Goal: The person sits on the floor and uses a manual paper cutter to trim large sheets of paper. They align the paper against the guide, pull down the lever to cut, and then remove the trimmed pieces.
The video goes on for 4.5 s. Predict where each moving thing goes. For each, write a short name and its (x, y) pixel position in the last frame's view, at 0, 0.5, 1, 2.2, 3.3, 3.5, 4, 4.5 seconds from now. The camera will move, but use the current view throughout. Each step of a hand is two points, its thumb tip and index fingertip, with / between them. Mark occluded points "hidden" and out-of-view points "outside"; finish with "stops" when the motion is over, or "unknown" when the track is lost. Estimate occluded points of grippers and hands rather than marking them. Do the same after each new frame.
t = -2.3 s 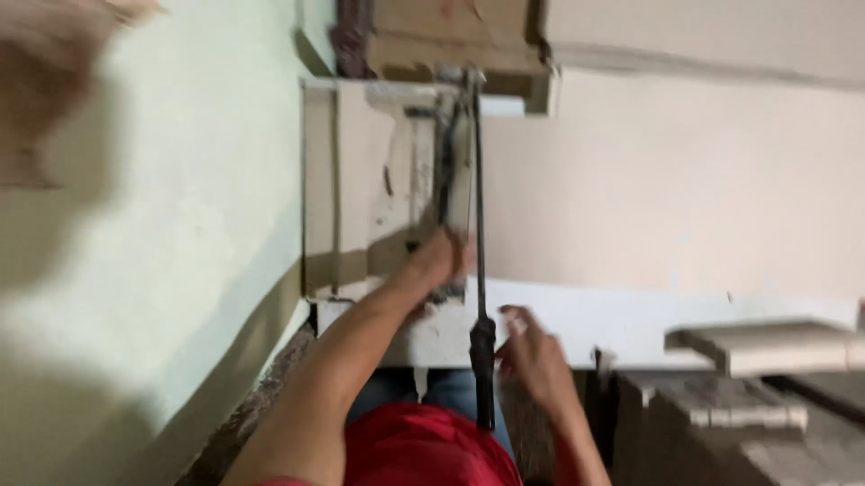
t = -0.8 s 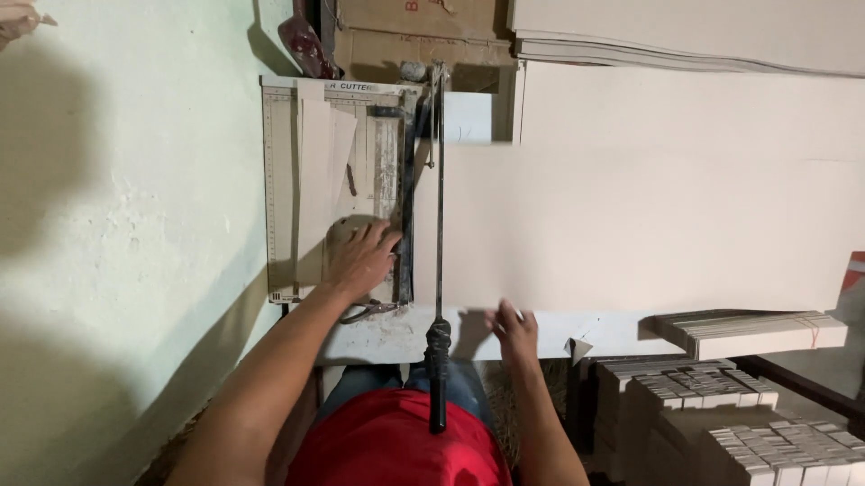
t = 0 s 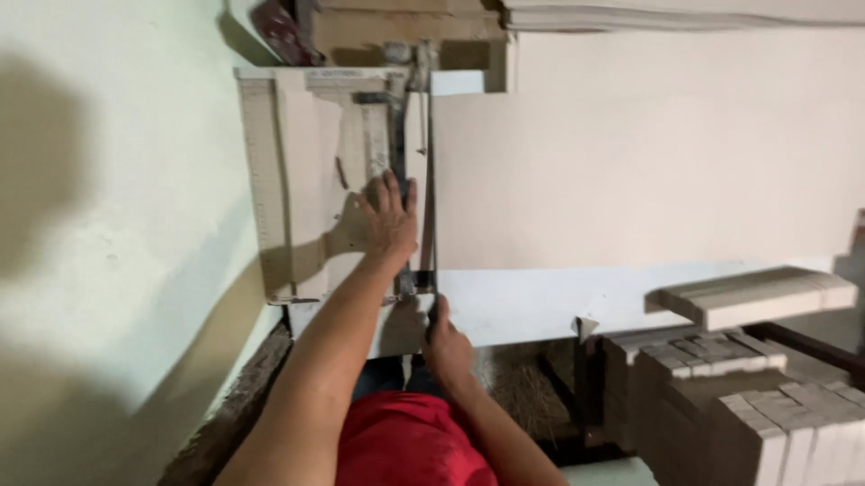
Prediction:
large beige paper sheet: (629, 178) (629, 178) (629, 178) (629, 178) (629, 178) (629, 178) (655, 206) (625, 190)
paper cutter lever with black handle: (437, 315) (438, 311) (443, 334) (440, 315) (441, 326) (449, 339) stops
narrow beige paper strip: (416, 175) (416, 175) (394, 194) (332, 187) (332, 187) (332, 187) hidden hidden
narrow beige paper strip: hidden hidden hidden (423, 177) (423, 177) (424, 180) (333, 182) (332, 193)
left hand: (403, 246)/(416, 182) (417, 246)/(416, 183) (412, 277)/(404, 282) (417, 252)/(418, 191) (415, 254)/(424, 192) (452, 261)/(444, 219) (345, 272)/(348, 255) (431, 248)/(420, 188)
right hand: (429, 341)/(446, 301) (439, 336)/(447, 295) (523, 271)/(542, 278) (433, 341)/(449, 300) (430, 351)/(455, 305) (443, 359)/(465, 306) (546, 281)/(547, 292) (508, 267)/(502, 276)

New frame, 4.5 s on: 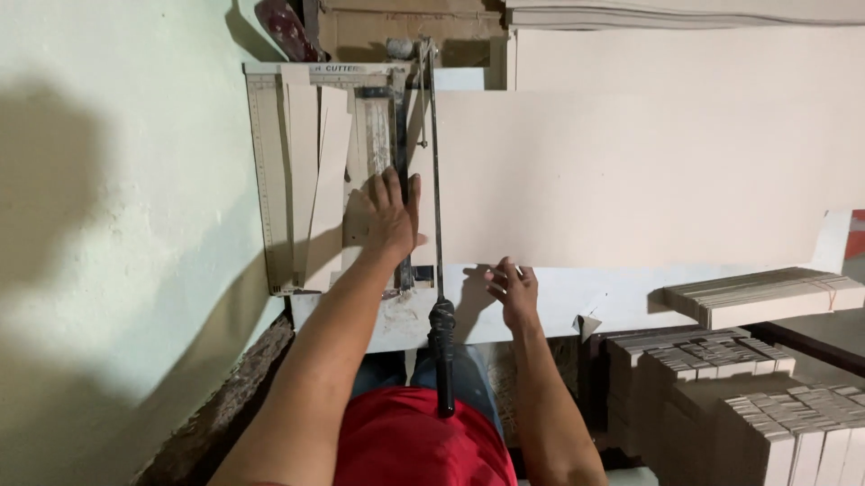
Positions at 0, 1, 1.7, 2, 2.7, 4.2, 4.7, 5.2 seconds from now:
narrow beige paper strip: hidden (420, 193) (329, 186) (328, 178) (315, 163) hidden hidden hidden
narrow beige paper strip: hidden hidden hidden hidden hidden (423, 178) (318, 187) (308, 169)
left hand: (427, 238)/(416, 178) (424, 244)/(420, 251) (324, 268)/(314, 271) (350, 235)/(330, 185) (332, 189)/(297, 156) (418, 201)/(428, 206) (335, 252)/(335, 248) (347, 229)/(344, 194)
right hand: (504, 257)/(499, 267) (447, 321)/(465, 290) (481, 292)/(489, 287) (527, 264)/(543, 275) (510, 258)/(509, 267) (438, 330)/(462, 286) (428, 234)/(425, 228) (551, 264)/(550, 279)

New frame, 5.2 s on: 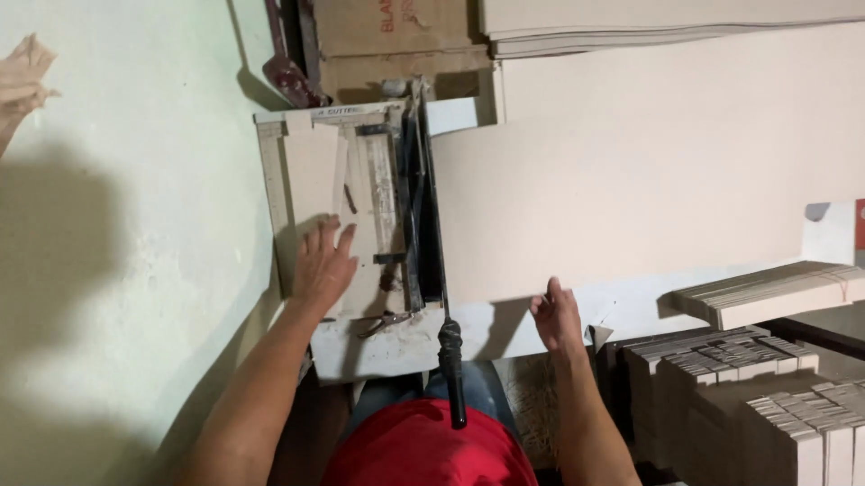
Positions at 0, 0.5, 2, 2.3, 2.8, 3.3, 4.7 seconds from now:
large beige paper sheet: (619, 203) (600, 213) (613, 201) (615, 208) (592, 195) (592, 195) (575, 199)
paper cutter lever with black handle: (450, 343) (450, 343) (450, 343) (450, 343) (450, 343) (446, 324) (449, 343)
narrow beige paper strip: hidden hidden (377, 212) (323, 208) (324, 210) hidden hidden
left hand: (355, 258)/(351, 226) (404, 254)/(401, 221) (399, 294)/(399, 292) (341, 283)/(351, 267) (426, 269)/(417, 214) stops
right hand: (553, 278)/(553, 292) (529, 295)/(532, 304) (516, 293)/(516, 297) (544, 279)/(545, 293) (501, 279)/(495, 293) (445, 347)/(453, 306) (505, 281)/(501, 283)

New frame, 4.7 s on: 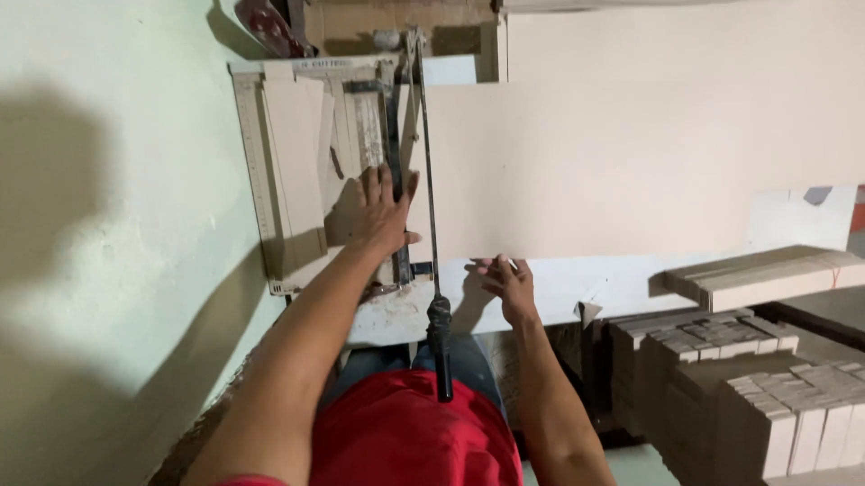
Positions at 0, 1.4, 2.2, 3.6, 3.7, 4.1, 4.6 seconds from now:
large beige paper sheet: (578, 170) (591, 188) (575, 173) (557, 170) (568, 168) stops
paper cutter lever with black handle: (439, 319) (439, 319) (435, 312) (443, 319) (443, 319) (436, 298) (442, 318)
narrow beige paper strip: hidden hidden hidden hidden hidden (412, 160) (414, 178)
left hand: (416, 237)/(414, 177) (324, 261)/(331, 243) (414, 241)/(409, 177) (422, 239)/(412, 174) (418, 238)/(409, 177) (419, 244)/(411, 172) (425, 253)/(417, 261)
right hand: (499, 254)/(495, 256) (530, 265)/(531, 276) (420, 326)/(445, 282) (506, 243)/(501, 259) (490, 247)/(484, 266) (430, 322)/(445, 282) (467, 332)/(477, 297)

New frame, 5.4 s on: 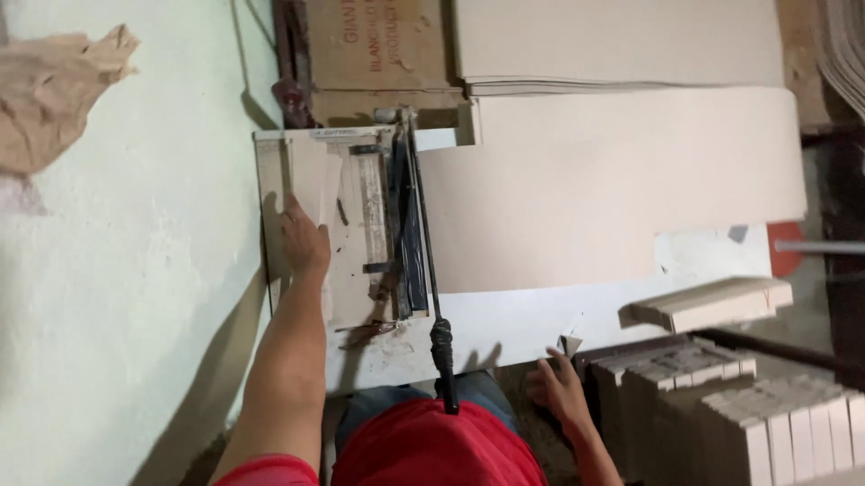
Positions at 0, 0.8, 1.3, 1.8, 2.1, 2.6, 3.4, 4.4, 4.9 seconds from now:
large beige paper sheet: (538, 213) (580, 208) (601, 205) (601, 205) (601, 205) (597, 206) (528, 236) (525, 214) (525, 214)
left hand: (324, 226)/(285, 194) (454, 306)/(453, 300) unknown

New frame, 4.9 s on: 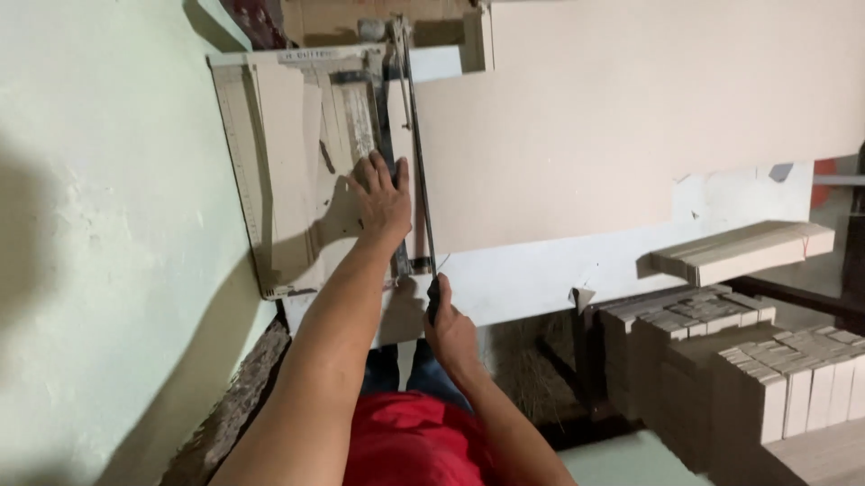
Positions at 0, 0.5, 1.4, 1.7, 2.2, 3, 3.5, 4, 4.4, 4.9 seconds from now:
large beige paper sheet: (541, 155) (541, 155) (537, 155) (529, 149) (540, 149) (540, 149) (524, 159) (527, 140) stops
paper cutter lever with black handle: (435, 296) (449, 311) (441, 312) (441, 312) (433, 298) (445, 310) (445, 310) (445, 310) (435, 290) (439, 297)
narrow beige paper strip: (404, 159) (405, 168) (296, 152) (296, 161) hidden hidden hidden hidden hidden hidden
narrow beige paper strip: hidden hidden hidden hidden hidden (300, 154) (283, 151) (280, 150) hidden hidden
left hand: (404, 225)/(402, 161) (388, 197)/(398, 200) (314, 183)/(273, 134) (412, 203)/(397, 139) (404, 219)/(396, 156) (326, 235)/(323, 241) (302, 157)/(259, 118) (407, 217)/(395, 158) (404, 218)/(397, 154) (410, 208)/(402, 155)
right hand: (434, 315)/(443, 274) (458, 310)/(461, 273) (499, 235)/(498, 250) (494, 229)/(490, 243) (424, 316)/(440, 279) (530, 230)/(534, 242) (500, 246)/(501, 254) (473, 256)/(470, 257) (427, 306)/(440, 270) (426, 317)/(444, 275)

